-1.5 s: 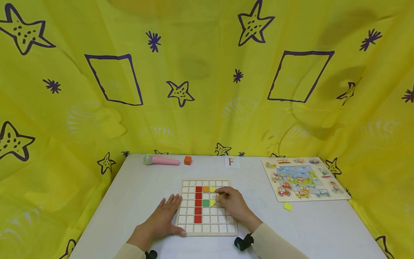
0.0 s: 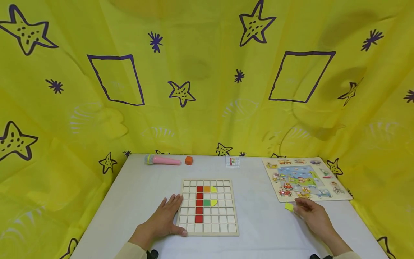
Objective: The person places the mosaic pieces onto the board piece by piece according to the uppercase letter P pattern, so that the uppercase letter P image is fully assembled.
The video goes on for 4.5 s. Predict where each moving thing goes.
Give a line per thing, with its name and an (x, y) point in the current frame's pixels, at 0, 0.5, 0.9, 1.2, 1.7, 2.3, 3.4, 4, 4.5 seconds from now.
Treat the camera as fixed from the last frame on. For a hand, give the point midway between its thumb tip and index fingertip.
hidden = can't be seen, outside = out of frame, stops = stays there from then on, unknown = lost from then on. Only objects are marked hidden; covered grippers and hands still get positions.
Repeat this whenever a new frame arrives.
yellow mosaic tile: (289, 206) (284, 208) (280, 208) (279, 205) (274, 196) (258, 185) (231, 183) (219, 189) (216, 193)
right hand: (297, 204) (289, 208) (285, 209) (284, 206) (278, 197) (263, 186) (235, 184) (223, 191) (220, 194)

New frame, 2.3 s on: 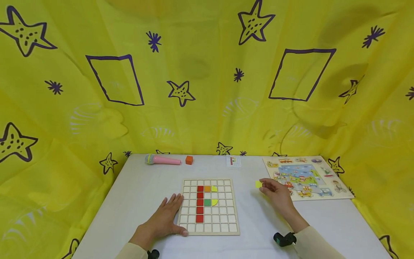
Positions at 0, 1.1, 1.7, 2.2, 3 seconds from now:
yellow mosaic tile: (259, 184) (231, 183) (219, 189) (216, 192) hidden
right hand: (263, 185) (236, 184) (224, 190) (220, 194) unknown

